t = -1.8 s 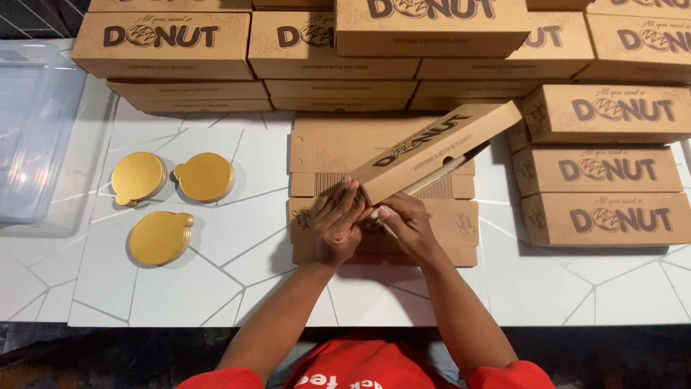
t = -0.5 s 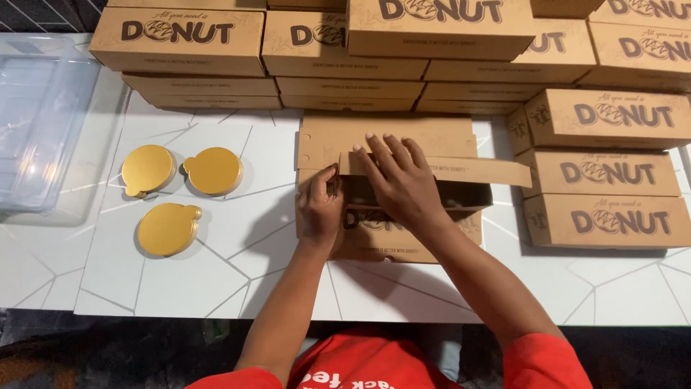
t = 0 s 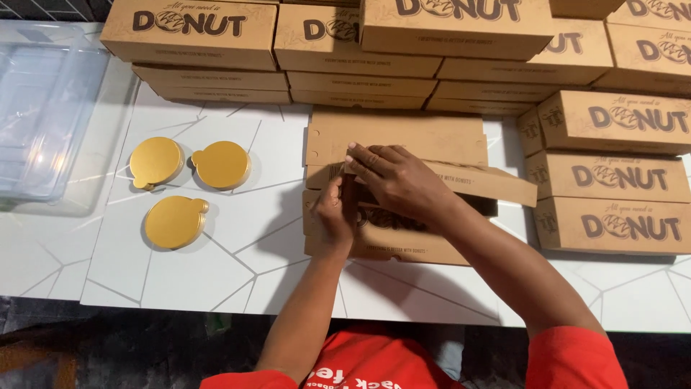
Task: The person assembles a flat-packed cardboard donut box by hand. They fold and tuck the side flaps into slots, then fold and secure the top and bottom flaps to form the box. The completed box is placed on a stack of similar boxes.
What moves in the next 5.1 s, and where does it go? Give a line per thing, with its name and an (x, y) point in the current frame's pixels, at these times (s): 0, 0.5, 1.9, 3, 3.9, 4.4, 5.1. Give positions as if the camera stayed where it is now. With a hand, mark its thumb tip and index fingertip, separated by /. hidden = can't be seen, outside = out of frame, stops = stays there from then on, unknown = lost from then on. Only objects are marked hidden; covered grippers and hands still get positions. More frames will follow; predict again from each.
brown cardboard donut box: (432, 189) (432, 189) (411, 179) (393, 174) (386, 169) (384, 166) (376, 162)
left hand: (358, 183)/(349, 181) (356, 183)/(345, 178) (317, 174)/(318, 170) (442, 206)/(439, 201) (491, 198)/(462, 199) (472, 194)/(444, 218) (469, 198)/(453, 208)
right hand: (361, 174)/(349, 160) (361, 178)/(346, 163) (415, 172)/(402, 157) (477, 193)/(478, 158) (473, 208)/(472, 181) (465, 185)/(475, 187) (463, 183)/(464, 178)

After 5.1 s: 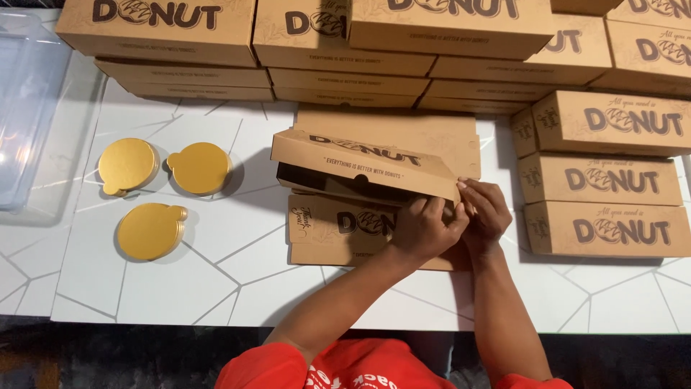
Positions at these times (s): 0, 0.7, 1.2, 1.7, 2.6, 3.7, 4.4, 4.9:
left hand: (462, 206)/(445, 216) (440, 198)/(431, 217) (439, 197)/(430, 219) (440, 198)/(441, 205) (445, 200)/(435, 210) (445, 198)/(453, 204) (443, 193)/(448, 190) (451, 201)/(453, 185)
right hand: (455, 191)/(457, 185) (455, 190)/(457, 187) (454, 194)/(455, 190) (456, 191)/(454, 189) (455, 193)/(457, 194) (457, 198)/(457, 198) (451, 201)/(452, 195) (442, 189)/(463, 169)

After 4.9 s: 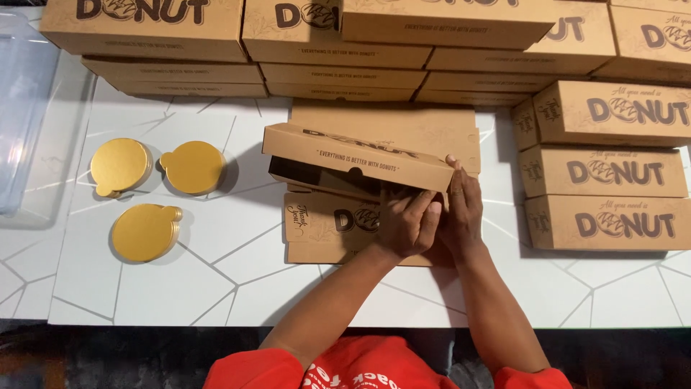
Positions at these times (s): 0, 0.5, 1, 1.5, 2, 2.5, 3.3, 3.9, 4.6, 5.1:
brown cardboard donut box: (358, 161) (361, 165) (368, 181) (372, 180) (387, 182) (388, 182) (383, 186) stops
left hand: (445, 198)/(448, 181) (450, 209)/(447, 187) (432, 221)/(434, 215) (424, 240)/(429, 229) (340, 239)/(344, 198) (338, 220)/(316, 177) (289, 201)/(295, 175) (284, 201)/(289, 173) (295, 207)/(295, 179) (286, 208)/(285, 177)
right hand: (438, 184)/(459, 163) (450, 183)/(463, 161) (463, 178)/(465, 159) (469, 184)/(470, 157) (482, 179)/(481, 158) (481, 181)/(483, 161) (478, 188)/(489, 161) (473, 199)/(487, 166) (476, 195)/(488, 167) (468, 191)/(486, 164)

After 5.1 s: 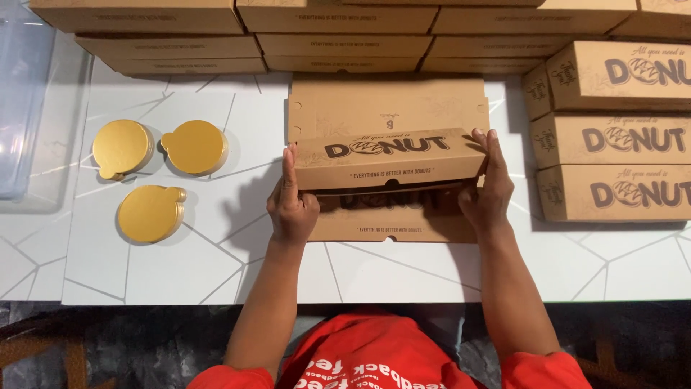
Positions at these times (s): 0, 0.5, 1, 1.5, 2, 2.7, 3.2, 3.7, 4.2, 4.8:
left hand: (290, 185)/(288, 151) (292, 173)/(266, 149) (288, 194)/(293, 200) (290, 169)/(269, 141) (312, 183)/(287, 142) (324, 197)/(293, 149) (313, 188)/(308, 166) (310, 192)/(309, 173) (320, 191)/(325, 165) (381, 201)/(370, 138)
right hand: (479, 162)/(498, 130) (482, 161)/(485, 139) (481, 165)/(487, 143) (484, 164)/(490, 141) (487, 169)/(491, 148) (471, 178)/(478, 142) (472, 196)/(476, 160) (472, 193)/(471, 159) (468, 191)/(467, 157) (396, 192)/(403, 147)

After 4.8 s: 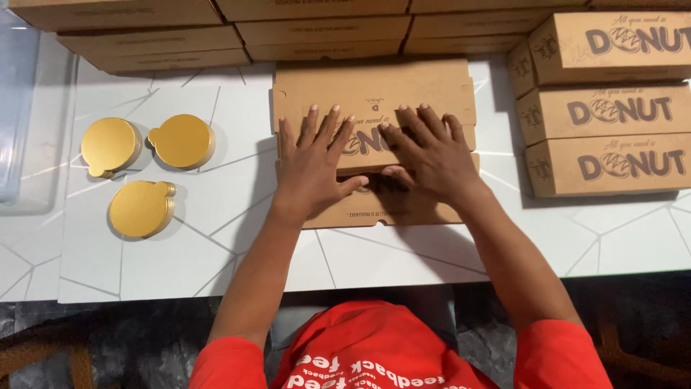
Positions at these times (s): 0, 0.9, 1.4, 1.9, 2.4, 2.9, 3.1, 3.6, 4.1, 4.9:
brown cardboard donut box: (376, 148) (360, 140) (365, 132) (436, 145) (677, 108) (667, 98) (664, 94) (651, 94) (643, 92) (643, 92)
left hand: (368, 183)/(353, 120) (302, 183)/(297, 112) (312, 178)/(293, 112) (344, 181)/(347, 133) (327, 162)/(325, 124) (319, 157)/(317, 127) (322, 171)/(322, 138) (336, 234)/(350, 166) (337, 235)/(353, 174) (326, 197)/(333, 180)
right hand: (383, 173)/(387, 127) (411, 167)/(417, 134) (432, 146)/(460, 109) (450, 183)/(446, 157) outside outside outside (676, 104)/(690, 130) (437, 184)/(432, 147) (410, 202)/(407, 192)

